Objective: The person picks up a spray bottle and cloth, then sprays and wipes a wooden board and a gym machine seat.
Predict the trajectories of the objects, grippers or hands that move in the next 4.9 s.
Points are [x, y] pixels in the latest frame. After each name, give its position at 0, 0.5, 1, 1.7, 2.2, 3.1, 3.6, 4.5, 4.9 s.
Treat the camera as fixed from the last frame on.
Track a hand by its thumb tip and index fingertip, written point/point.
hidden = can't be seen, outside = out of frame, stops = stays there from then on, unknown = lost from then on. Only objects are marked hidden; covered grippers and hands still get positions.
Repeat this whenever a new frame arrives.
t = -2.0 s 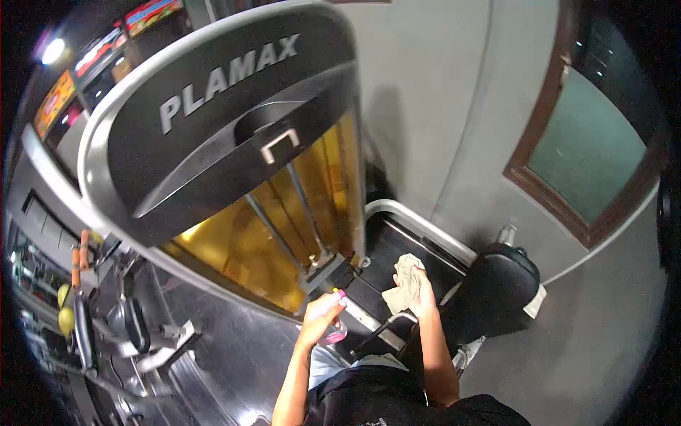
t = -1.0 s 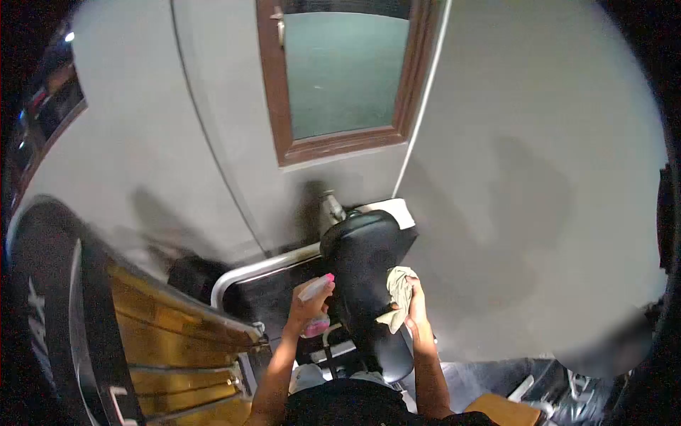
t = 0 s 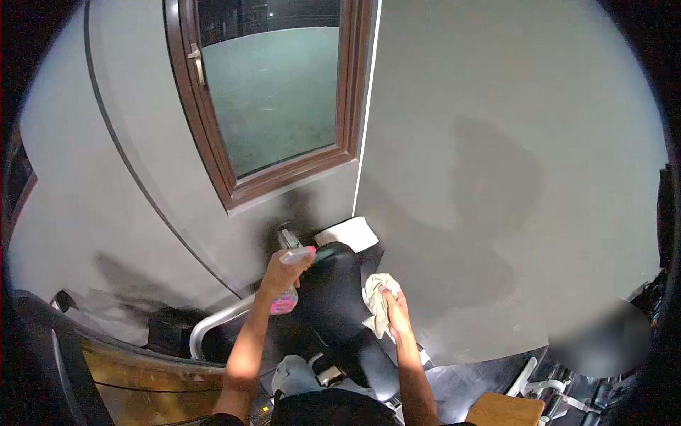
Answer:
clear spray bottle with pink nozzle: [287, 283] [293, 241] [300, 229] [277, 258] [282, 268] [276, 268] [262, 270] [249, 276] [246, 279]
beige cleaning cloth: [378, 302] [384, 292] [365, 290] [347, 246] [358, 245] [344, 245] [337, 256] [325, 250] [307, 273]
left hand: [312, 252]/[307, 264] [329, 237]/[322, 236] [329, 232]/[326, 231] [296, 257]/[297, 260] [300, 274]/[303, 275] [294, 270]/[294, 272] [279, 265]/[280, 267] [264, 269]/[260, 274] [262, 271]/[256, 275]
right hand: [382, 286]/[380, 278] [390, 278]/[391, 274] [371, 278]/[376, 278] [342, 248]/[348, 235] [353, 246]/[363, 238] [338, 249]/[345, 236] [334, 265]/[336, 245] [321, 256]/[327, 242] [307, 278]/[303, 260]

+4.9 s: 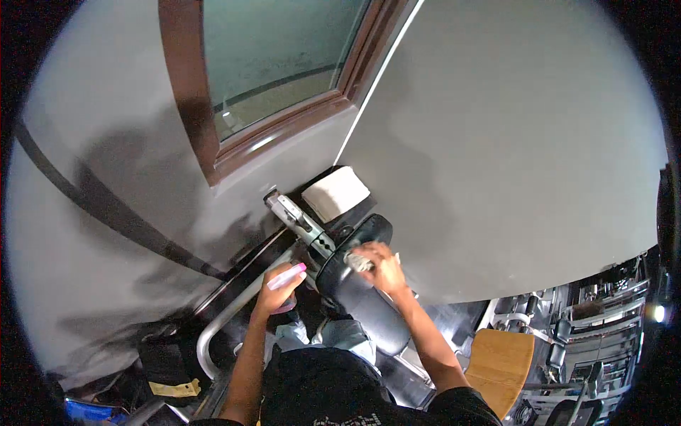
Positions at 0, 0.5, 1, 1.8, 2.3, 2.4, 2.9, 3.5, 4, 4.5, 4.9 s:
clear spray bottle with pink nozzle: [284, 288] [282, 292] [277, 297] [277, 302] [282, 299] [283, 298] [295, 290] [312, 286] [311, 285] [310, 287] [323, 288]
beige cleaning cloth: [362, 262] [336, 275] [338, 257] [324, 285] [332, 303] [334, 304] [329, 295] [358, 292] [351, 302] [352, 288] [363, 280]
left hand: [304, 272]/[295, 278] [299, 279]/[297, 280] [294, 282]/[292, 282] [293, 286]/[288, 292] [301, 286]/[296, 289] [302, 285]/[297, 288] [314, 280]/[311, 279] [330, 276]/[327, 278] [324, 274]/[325, 276] [321, 272]/[321, 274] [333, 281]/[331, 284]
right hand: [359, 267]/[355, 248] [340, 281]/[332, 262] [337, 262]/[333, 244] [330, 287]/[317, 272] [337, 309]/[323, 303] [340, 311]/[326, 305] [326, 300]/[316, 289] [352, 297]/[360, 283] [345, 304]/[354, 292] [344, 289]/[356, 279] [355, 281]/[368, 271]

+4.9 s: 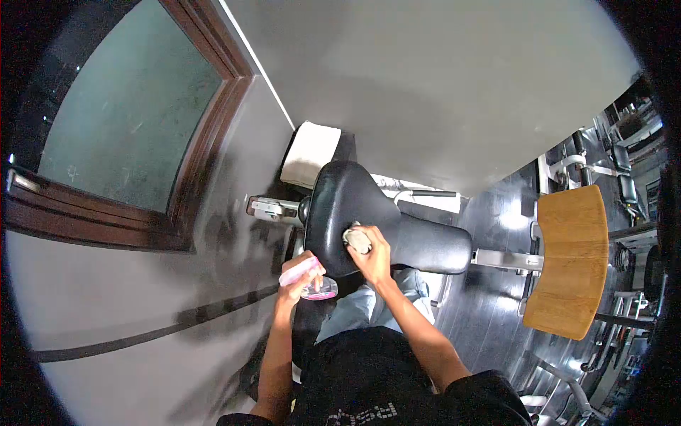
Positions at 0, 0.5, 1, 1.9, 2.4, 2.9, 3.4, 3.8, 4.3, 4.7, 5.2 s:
clear spray bottle with pink nozzle: [311, 280] [317, 274] [325, 259] [327, 259] [328, 257] [327, 254] [339, 231] [347, 214] [347, 208] stops
beige cleaning cloth: [358, 240] [367, 240] [352, 231] [361, 215] [340, 185] [367, 175] [375, 185] [347, 156] [369, 176] [357, 158] [376, 175]
left hand: [315, 269]/[319, 270] [319, 251]/[326, 252] [318, 223]/[324, 219] [320, 222]/[328, 231] [322, 230]/[329, 232] [335, 226]/[334, 225] [339, 196]/[340, 199] [348, 180]/[350, 190] [346, 180]/[348, 188] [348, 183]/[349, 189] [346, 176]/[350, 189]
right hand: [350, 245]/[356, 228] [359, 245]/[364, 230] [345, 239]/[347, 220] [354, 220]/[360, 204] [335, 190]/[341, 171] [360, 176]/[368, 168] [368, 187]/[373, 174] [341, 160]/[340, 151] [359, 171]/[360, 176] [352, 158]/[350, 161] [369, 172]/[373, 172]

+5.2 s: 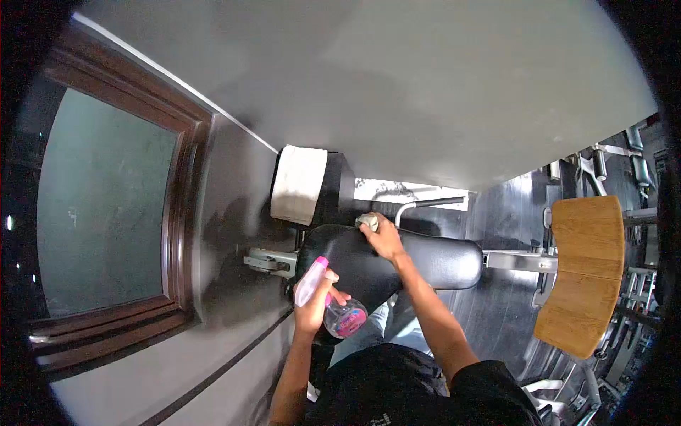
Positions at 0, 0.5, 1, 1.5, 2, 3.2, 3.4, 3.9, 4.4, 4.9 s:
clear spray bottle with pink nozzle: [333, 302] [335, 306] [335, 320] [350, 340] [340, 347] [328, 358] [314, 359] [300, 350] [308, 347] [309, 350]
beige cleaning cloth: [368, 223] [377, 245] [368, 260] [380, 253] [371, 279] [375, 290] [375, 282] [377, 299] [371, 316] [360, 326]
left hand: [327, 269]/[335, 275] [324, 268]/[331, 272] [333, 284]/[333, 268] [355, 310]/[354, 307] [350, 329]/[347, 328] [339, 343]/[341, 342] [316, 337]/[315, 338] [319, 336]/[300, 340] [325, 333]/[305, 337] [327, 336]/[307, 337]
right hand: [360, 224]/[365, 217] [372, 249]/[375, 238] [361, 262]/[366, 250] [372, 251]/[376, 240] [364, 281]/[367, 269] [367, 293]/[372, 281] [369, 284]/[374, 271] [368, 298]/[372, 289] [364, 316]/[365, 308] [352, 327]/[357, 317]

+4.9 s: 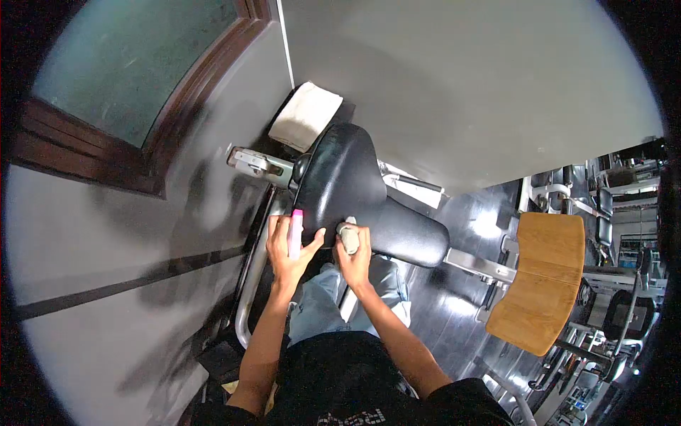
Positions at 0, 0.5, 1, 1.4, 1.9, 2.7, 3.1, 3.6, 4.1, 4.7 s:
clear spray bottle with pink nozzle: [295, 241] [295, 240] [294, 241] [293, 242] [294, 243] [327, 251] [346, 247] [359, 256] [367, 249] [364, 243]
beige cleaning cloth: [349, 237] [347, 247] [332, 258] [323, 272] [343, 257] [359, 228] [370, 222] [374, 222] [386, 209] [378, 200]
left hand: [321, 228]/[299, 223] [319, 227]/[299, 224] [318, 228]/[299, 225] [318, 228]/[299, 226] [321, 228]/[303, 227] [345, 240]/[340, 239] [362, 239]/[357, 240] [372, 236]/[367, 243] [372, 223]/[370, 231] [374, 228]/[369, 229]
right hand: [341, 237]/[349, 226] [344, 236]/[349, 235] [347, 240]/[331, 234] [337, 249]/[322, 245] [361, 239]/[348, 237] [355, 230]/[363, 220] [365, 221]/[373, 216] [368, 224]/[376, 215] [381, 207]/[386, 202] [373, 201]/[380, 193]

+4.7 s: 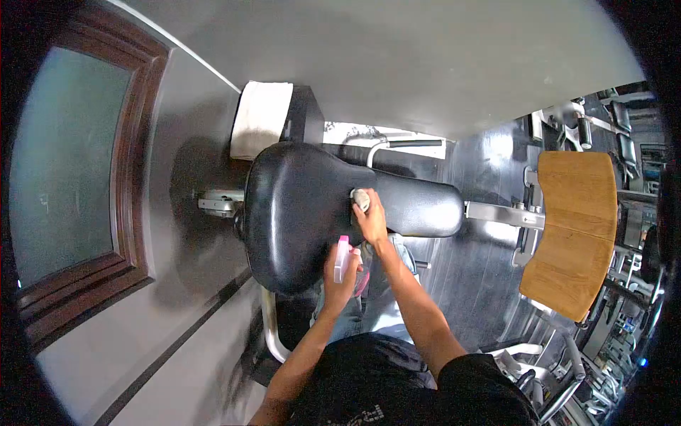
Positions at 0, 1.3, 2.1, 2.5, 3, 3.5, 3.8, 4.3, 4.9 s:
clear spray bottle with pink nozzle: [349, 268] [355, 234] [357, 230] [365, 233] [370, 245] [365, 274] [375, 282] [376, 296] [369, 309]
beige cleaning cloth: [361, 199] [350, 166] [354, 165] [353, 161] [365, 169] [367, 177] [374, 202] [368, 215] [372, 230]
left hand: [356, 248]/[352, 249] [362, 217]/[360, 220] [359, 214]/[359, 219] [367, 216]/[367, 222] [373, 230]/[373, 233] [368, 257]/[369, 259] [378, 268]/[377, 270] [378, 281]/[377, 281] [367, 295]/[369, 297]
right hand: [354, 203]/[360, 191] [344, 173]/[345, 154] [354, 170]/[347, 162] [355, 169]/[345, 156] [363, 174]/[361, 161] [360, 181]/[364, 170] [370, 193]/[368, 187] [364, 217]/[364, 205] [368, 232]/[367, 222]

